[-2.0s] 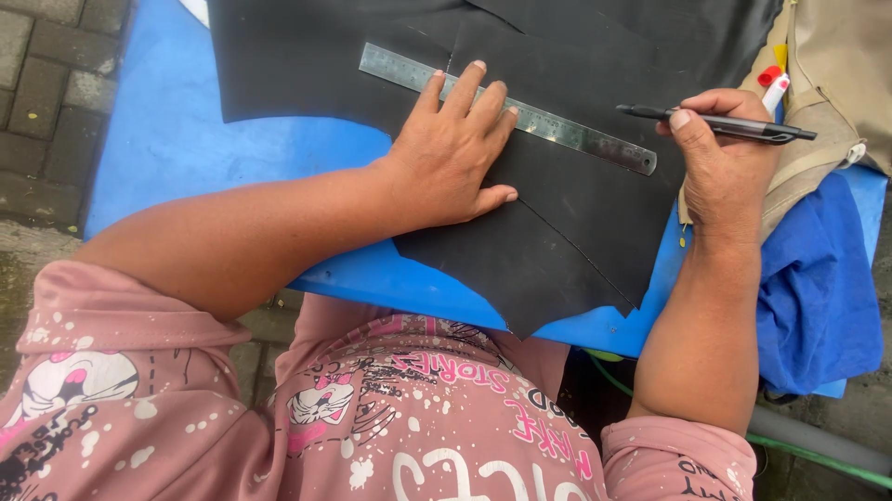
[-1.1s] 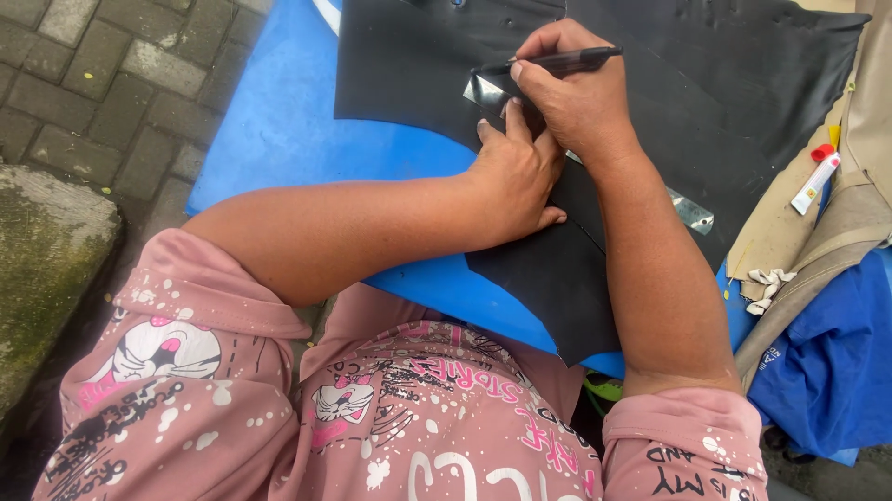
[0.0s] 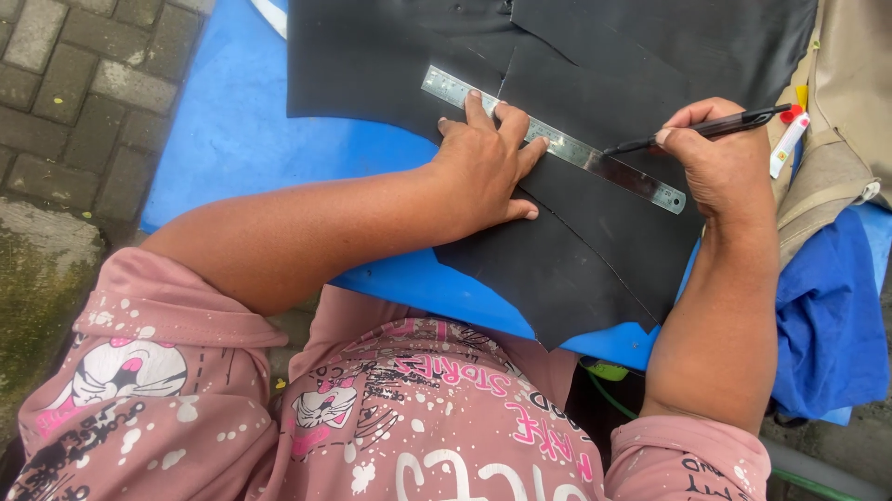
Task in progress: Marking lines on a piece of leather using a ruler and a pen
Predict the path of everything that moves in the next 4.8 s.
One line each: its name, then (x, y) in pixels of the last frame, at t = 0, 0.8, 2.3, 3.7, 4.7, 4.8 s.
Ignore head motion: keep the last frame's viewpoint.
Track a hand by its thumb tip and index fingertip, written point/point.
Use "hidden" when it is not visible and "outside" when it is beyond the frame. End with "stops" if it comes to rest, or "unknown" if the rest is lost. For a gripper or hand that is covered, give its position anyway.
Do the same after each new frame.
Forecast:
steel ruler: (553, 141) (553, 141) (552, 141) (558, 143) (585, 146) (583, 146)
black pen: (698, 131) (775, 164) (670, 165) (761, 143) (543, 80) (516, 75)
left hand: (539, 216)/(543, 132) (535, 215)/(543, 133) (499, 122)/(515, 106) (469, 112)/(509, 106) (536, 235)/(537, 147) (537, 237)/(536, 141)
right hand: (663, 134)/(666, 133) (742, 180)/(737, 177) (639, 174)/(636, 167) (722, 146)/(728, 142) (512, 80)/(515, 72) (491, 77)/(492, 74)

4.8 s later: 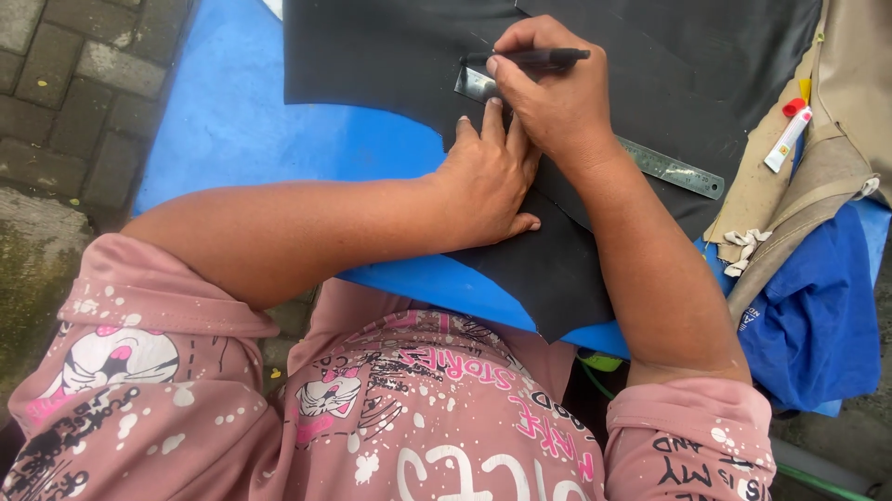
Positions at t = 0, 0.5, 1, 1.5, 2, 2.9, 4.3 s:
black pen: (524, 58) (508, 75) (588, 108) (738, 168) (803, 177) (735, 130) (528, 7)
left hand: (539, 227)/(541, 129) (538, 223)/(535, 145) (543, 226)/(534, 163) (544, 230)/(568, 150) stops
right hand: (498, 60)/(499, 57) (484, 79)/(482, 80) (560, 107)/(558, 107) (700, 166)/(705, 163) (767, 183)/(766, 177) (710, 135)/(710, 133) (509, 7)/(514, 4)

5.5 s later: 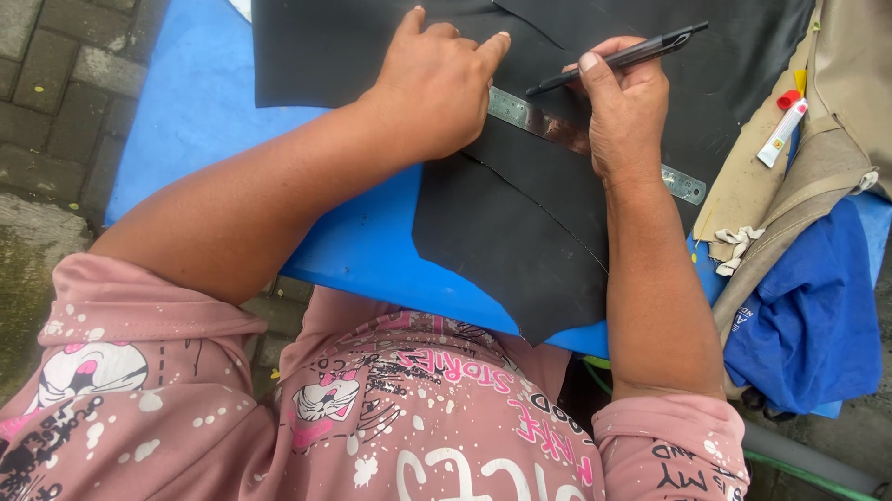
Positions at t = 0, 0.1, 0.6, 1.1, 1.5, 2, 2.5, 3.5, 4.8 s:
black pen: (616, 60) (613, 61) (597, 56) (595, 56) (594, 53) (633, 52) (570, 63) (660, 70) (776, 139)
left hand: (484, 76)/(504, 29) (477, 62)/(494, 30) (479, 58)/(504, 32) (499, 83)/(524, 33) (493, 71)/(530, 12) (485, 42)/(505, 29) (470, 101)/(504, 62) (472, 99)/(501, 65) (497, 106)/(511, 113)
right hand: (587, 55)/(594, 53) (584, 55)/(593, 55) (573, 49)/(576, 51) (580, 44)/(582, 48) (578, 43)/(581, 43) (601, 44)/(609, 42) (529, 66)/(551, 56) (627, 75)/(641, 67) (732, 140)/(746, 140)

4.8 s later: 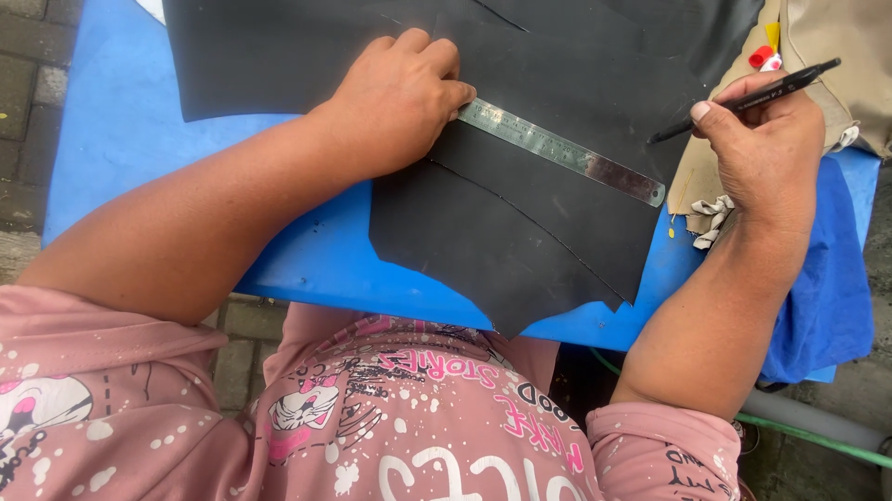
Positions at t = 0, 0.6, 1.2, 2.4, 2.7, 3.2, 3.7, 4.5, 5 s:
steel ruler: (525, 135) (516, 112) (510, 109) stops
black pen: (744, 102) (752, 105) (736, 109) (548, 134) (563, 138) (602, 137) (668, 143) (757, 150) (689, 122)
left hand: (449, 93)/(466, 99) (441, 80)/(453, 64) (488, 204)/(509, 126) (476, 163)/(483, 61) stops
right hand: (700, 106)/(714, 105) (701, 105)/(717, 108) (703, 125)/(708, 117) (515, 138)/(519, 127) (536, 139)/(532, 134) (573, 141)/(570, 132) (637, 151)/(632, 143) (727, 152)/(720, 147) (666, 127)/(656, 124)

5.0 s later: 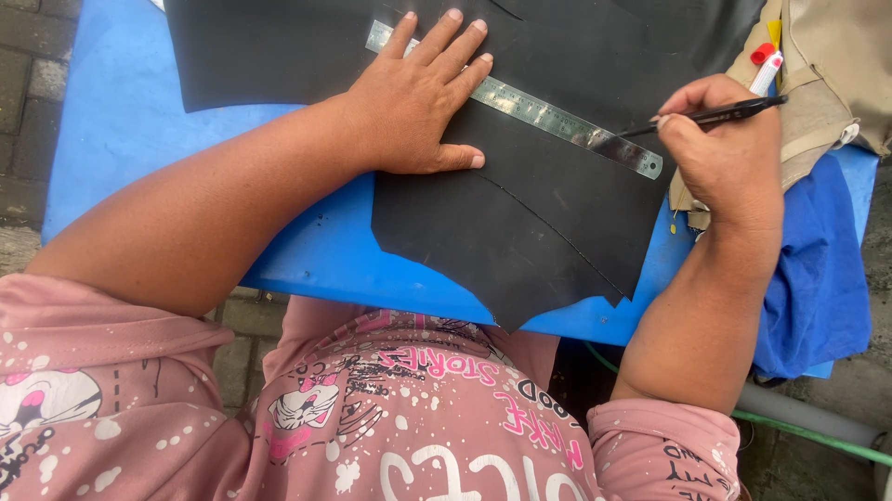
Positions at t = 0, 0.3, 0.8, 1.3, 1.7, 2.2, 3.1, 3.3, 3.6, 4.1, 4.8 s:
black pen: (694, 118) (612, 96) (556, 106) (622, 115) (720, 146) (737, 156) (670, 146) (667, 134) (630, 126) (543, 137) (552, 136)
right hand: (672, 123)/(661, 120) (576, 86)/(591, 81) (537, 107)/(535, 89) (604, 112)/(598, 105) (699, 144)/(688, 141) (722, 153)/(707, 159) (657, 135)/(656, 160) (647, 116)/(638, 137) (608, 99)/(601, 120) (514, 140)/(518, 123) (531, 138)/(526, 129)

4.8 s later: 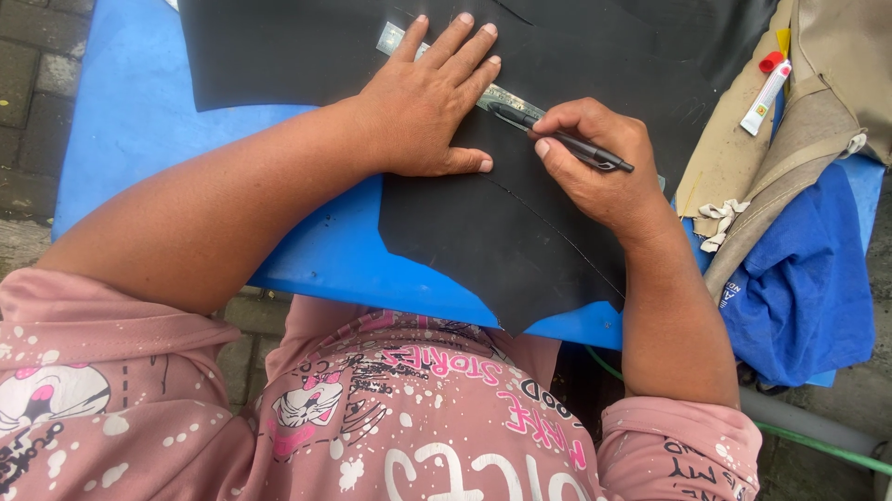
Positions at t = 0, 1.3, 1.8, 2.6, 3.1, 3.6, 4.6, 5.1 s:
steel ruler: (519, 111) (518, 113) (524, 110) (519, 128) (540, 128) stops
black pen: (563, 139) (684, 128) (732, 133) (675, 121) (572, 111) (499, 61) (580, 62) (613, 66)
left hand: (490, 165)/(497, 59) (489, 165)/(499, 57) (489, 165)/(498, 58) (488, 189)/(458, 112) (494, 219)/(491, 117) (491, 213)/(477, 120) (494, 191)/(450, 116) (494, 191)/(453, 113)
right hand: (543, 141)/(538, 131) (640, 158)/(636, 158) (696, 161)/(683, 156) (623, 103)/(635, 90) (539, 106)/(548, 90) (468, 63)/(469, 61) (542, 71)/(547, 68) (574, 83)/(575, 74)

